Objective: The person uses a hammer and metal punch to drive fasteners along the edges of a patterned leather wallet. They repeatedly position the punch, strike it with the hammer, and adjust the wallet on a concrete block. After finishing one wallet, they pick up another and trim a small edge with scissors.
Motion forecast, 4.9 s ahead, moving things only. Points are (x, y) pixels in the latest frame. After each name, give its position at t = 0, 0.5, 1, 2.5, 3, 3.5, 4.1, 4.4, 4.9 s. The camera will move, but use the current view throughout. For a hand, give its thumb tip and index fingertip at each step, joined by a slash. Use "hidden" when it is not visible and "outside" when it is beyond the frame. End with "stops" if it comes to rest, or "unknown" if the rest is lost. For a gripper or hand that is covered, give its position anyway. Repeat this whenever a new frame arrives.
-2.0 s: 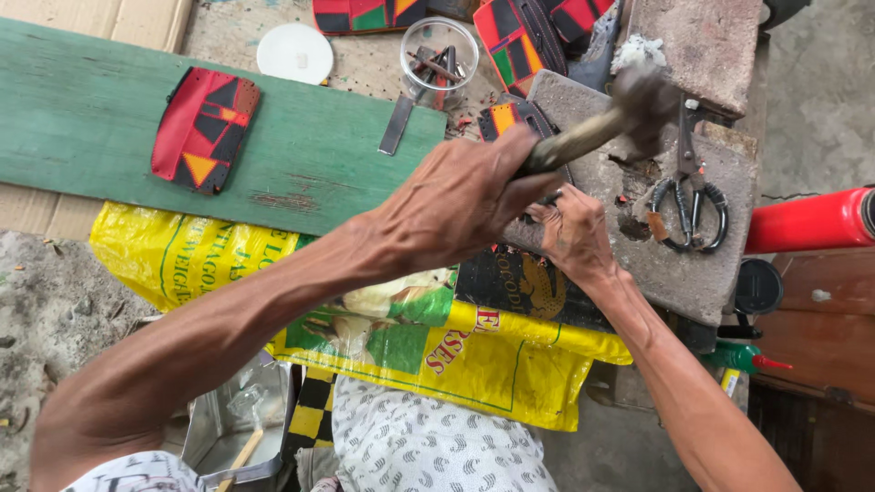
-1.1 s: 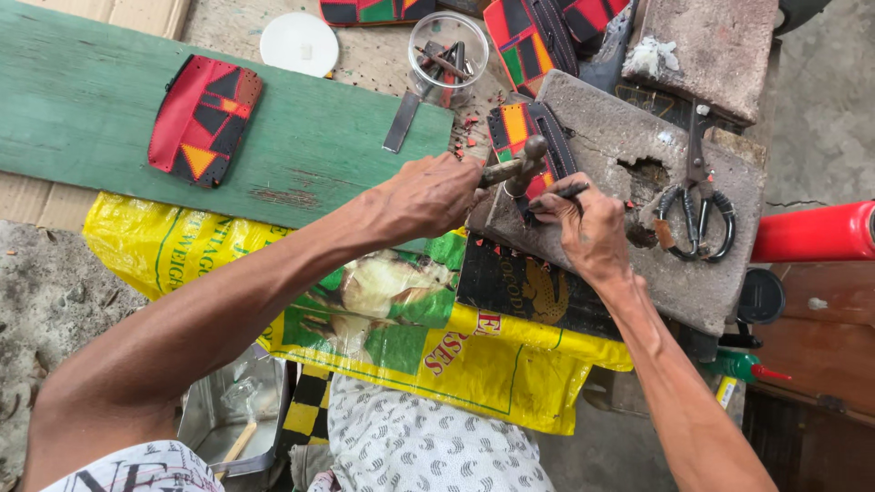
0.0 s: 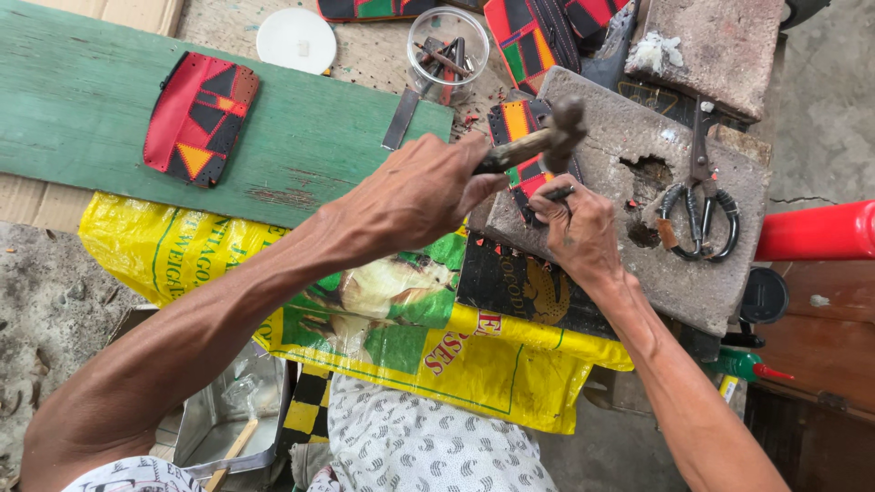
ball-peen hammer: (517, 149) (566, 148) (572, 138) (515, 150) (544, 151) (545, 141) (497, 161) (486, 139) (460, 51)
metal punch: (554, 195) (552, 189) (548, 190) (550, 185) (547, 187) (544, 185) (554, 185) (573, 187) (507, 250)
patchwork leather wallet with dark zip panel: (530, 156) (530, 156) (530, 156) (530, 156) (530, 156) (530, 156) (530, 156) (530, 156) (542, 57)
left hand: (502, 183)/(470, 173) (543, 184)/(505, 173) (556, 177)/(526, 166) (508, 170)/(479, 160) (523, 184)/(490, 175) (530, 173)/(498, 162) (487, 186)/(463, 175) (491, 182)/(465, 164) (502, 90)/(475, 69)
right hand: (534, 193)/(541, 196) (537, 195)/(541, 185) (536, 191)/(538, 186) (533, 184)/(539, 184) (530, 188)/(540, 185) (529, 189)/(537, 188) (534, 185)/(542, 187) (567, 177)/(562, 187) (521, 238)/(509, 231)

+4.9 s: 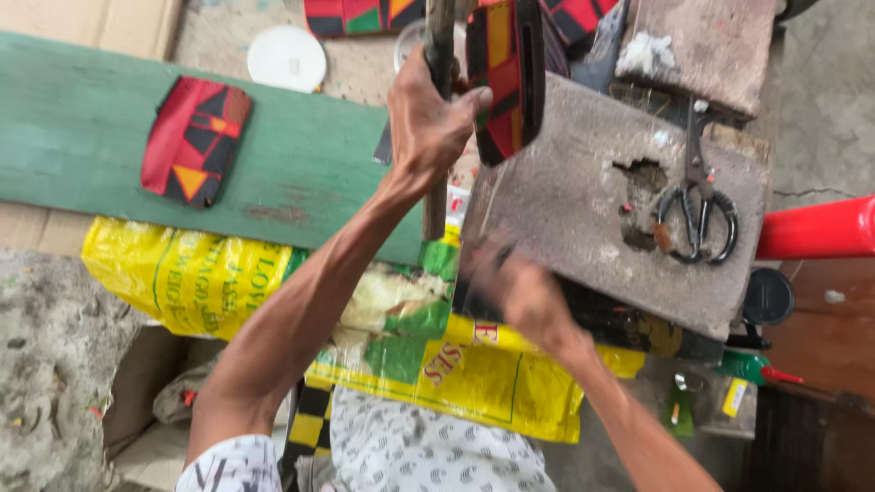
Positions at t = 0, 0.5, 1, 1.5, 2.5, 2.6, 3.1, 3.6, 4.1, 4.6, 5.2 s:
ball-peen hammer: (439, 61) (437, 129) (443, 135) (444, 135) (469, 146) (502, 163) (523, 205) (510, 201) (473, 197) (463, 190) (472, 167)
metal punch: (495, 260) (587, 237) (541, 211) (540, 207) (537, 207) (538, 205) (541, 206) (544, 207) (547, 208) (544, 201) (541, 199)
patchwork leather wallet with dark zip panel: (505, 79) (492, 162) (493, 163) (490, 162) (485, 193) stops
left hand: (484, 99)/(455, 79) (477, 158)/(448, 145) (476, 158)/(448, 149) (475, 161)/(451, 150) (470, 174)/(444, 182) (490, 198)/(461, 202) (512, 230)/(478, 210) (505, 224)/(477, 214) (455, 215)/(436, 211) (464, 209)/(435, 207) (470, 194)/(436, 191)
right hand: (508, 247)/(497, 240) (587, 233)/(579, 230) (529, 206)/(530, 207) (526, 205)/(527, 205) (521, 207)/(527, 205) (520, 207)/(526, 205) (528, 209)/(538, 199) (521, 215)/(524, 194) (525, 206)/(543, 207) (525, 202)/(529, 202) (521, 203)/(528, 204)

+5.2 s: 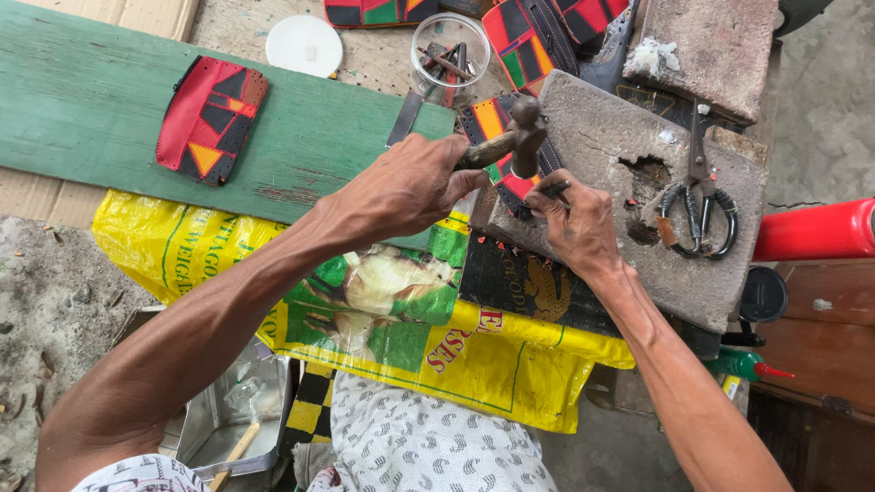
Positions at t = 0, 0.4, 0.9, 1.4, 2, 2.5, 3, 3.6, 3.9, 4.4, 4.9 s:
ball-peen hammer: (487, 152) (536, 158) (525, 172) (507, 153) (554, 165) (532, 182) (474, 133) (530, 124) (503, 103) (472, 134) (483, 140)
metal punch: (550, 190) (537, 192) (545, 190) (552, 188) (547, 194) (553, 189) (560, 184) (611, 187) (609, 181) (557, 178) (553, 171)
patchwork leather wallet with dark zip panel: (511, 157) (511, 157) (511, 157) (511, 157) (511, 157) (511, 157) (516, 156) (552, 164) (547, 159) stops
left hand: (484, 176)/(451, 176) (529, 186)/(494, 177) (517, 196)/(488, 185) (498, 177)/(466, 168) (535, 197)/(503, 184) (530, 193)/(501, 178) (495, 174)/(468, 157) (527, 154)/(519, 129) (502, 133)/(492, 120) (486, 175)/(479, 150) (498, 182)/(482, 157)
right hand: (530, 193)/(536, 195) (523, 193)/(531, 195) (525, 196)/(528, 198) (540, 187)/(545, 192) (534, 193)/(538, 194) (529, 200)/(533, 187) (555, 175)/(551, 191) (608, 167)/(601, 178) (606, 167)/(600, 178) (552, 169)/(547, 179) (547, 161)/(545, 172)

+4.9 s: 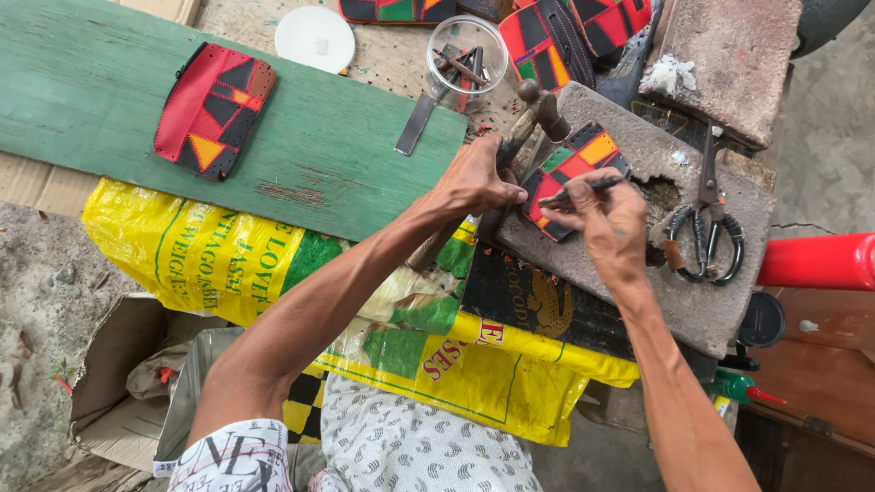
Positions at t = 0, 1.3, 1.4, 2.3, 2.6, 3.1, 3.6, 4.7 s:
ball-peen hammer: (507, 150) (571, 125) (582, 128) (614, 154) (679, 93) (621, 118) (515, 170) (504, 186)
metal punch: (581, 191) (566, 196) (568, 197) (568, 201) (565, 196) (560, 198) (569, 192) (574, 204)
patchwork leather wallet with dark zip panel: (573, 175) (613, 184) stops
left hand: (521, 196)/(504, 168) (571, 158)/(528, 153) (573, 163)/(534, 158) (581, 196)/(545, 178) (655, 142)/(613, 121) (581, 171)/(551, 159) (502, 199)/(482, 184) (490, 210)/(468, 198)
right hand: (578, 181)/(572, 191) (548, 198)/(549, 203) (549, 197)/(552, 200) (551, 197)/(558, 203) (550, 202)/(552, 201) (546, 202)/(554, 205) (551, 196)/(560, 198) (557, 206)/(563, 210)

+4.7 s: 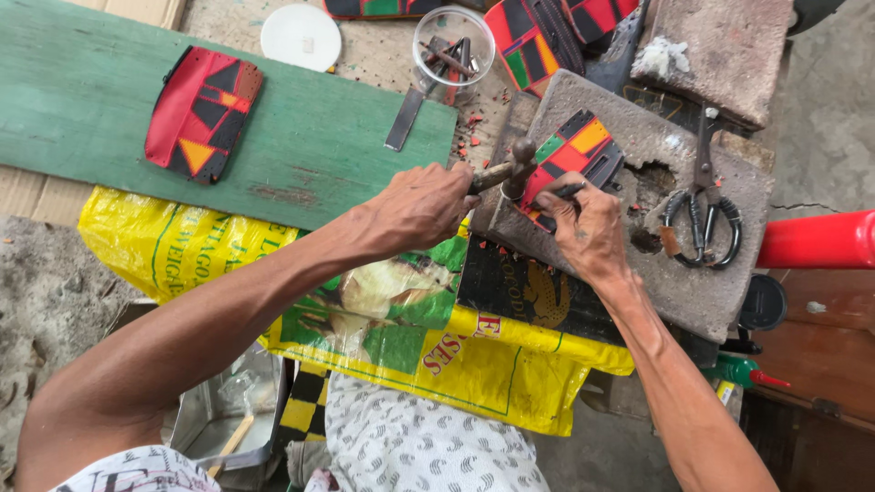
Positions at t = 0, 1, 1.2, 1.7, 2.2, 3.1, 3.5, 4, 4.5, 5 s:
ball-peen hammer: (487, 178) (573, 151) (638, 42) (499, 181) (499, 184) (349, 204) stops
metal punch: (559, 194) (553, 194) (555, 192) (561, 187) (573, 193) (572, 218) (565, 226) (597, 192) (566, 196) (560, 197)
patchwork leather wallet with dark zip panel: (570, 164) (570, 164) (570, 164) (570, 164) (570, 164) (572, 158) (592, 154) (574, 152) stops
left hand: (473, 203)/(452, 191) (562, 178)/(529, 167) (631, 124)/(597, 103) (481, 202)/(464, 189) (474, 204)/(458, 194) (533, 173)/(531, 140) (529, 187)/(558, 133) (517, 196)/(565, 153) (514, 203)/(547, 176) (513, 206)/(546, 177)
right hand: (541, 196)/(548, 200) (539, 194)/(545, 200) (548, 194)/(544, 187) (542, 191)/(553, 194) (559, 195)/(559, 200) (551, 216)/(550, 214) (544, 226)/(541, 229) (581, 189)/(580, 189) (551, 197)/(550, 197) (540, 199)/(548, 200)

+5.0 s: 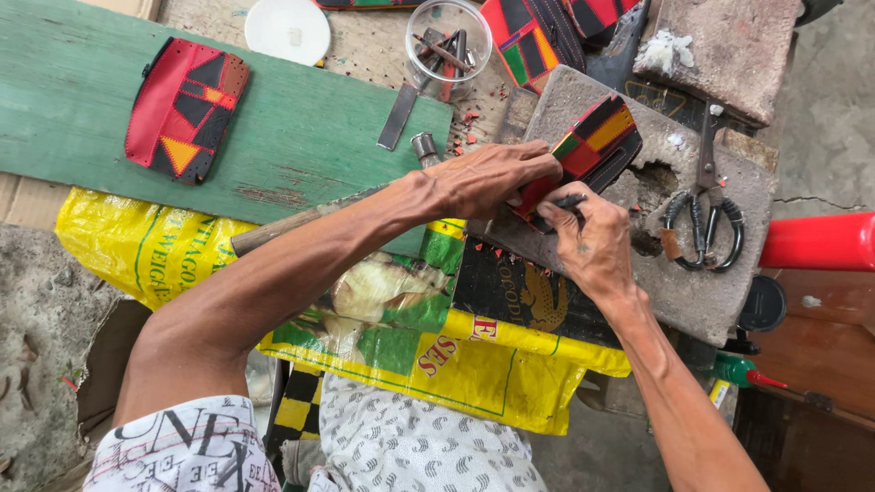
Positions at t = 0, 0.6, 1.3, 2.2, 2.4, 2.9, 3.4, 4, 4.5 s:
ball-peen hammer: (335, 208) (325, 224) (563, 204) (549, 177) (505, 192) (506, 192) (505, 193) (506, 193) (598, 183)
metal punch: (563, 204) (566, 212) hidden (558, 209) (559, 205) (584, 204) (578, 207) stops
patchwork leather wallet with dark zip panel: (580, 154) (613, 212) stops
left hand: (513, 211)/(548, 182) (418, 218)/(411, 170) (561, 209)/(535, 200) (524, 208)/(500, 200) (502, 214)/(478, 200) (475, 217)/(477, 187) (473, 219)/(471, 197) (492, 217)/(470, 200) (587, 212)/(553, 202)
right hand: (543, 205)/(550, 206) (544, 213)/(546, 213) (550, 213)/(551, 202) (541, 211)/(549, 214) (545, 206)/(552, 205) (568, 207)/(570, 209) (560, 208)/(562, 207) (566, 214)/(558, 215) (559, 209)/(567, 211)

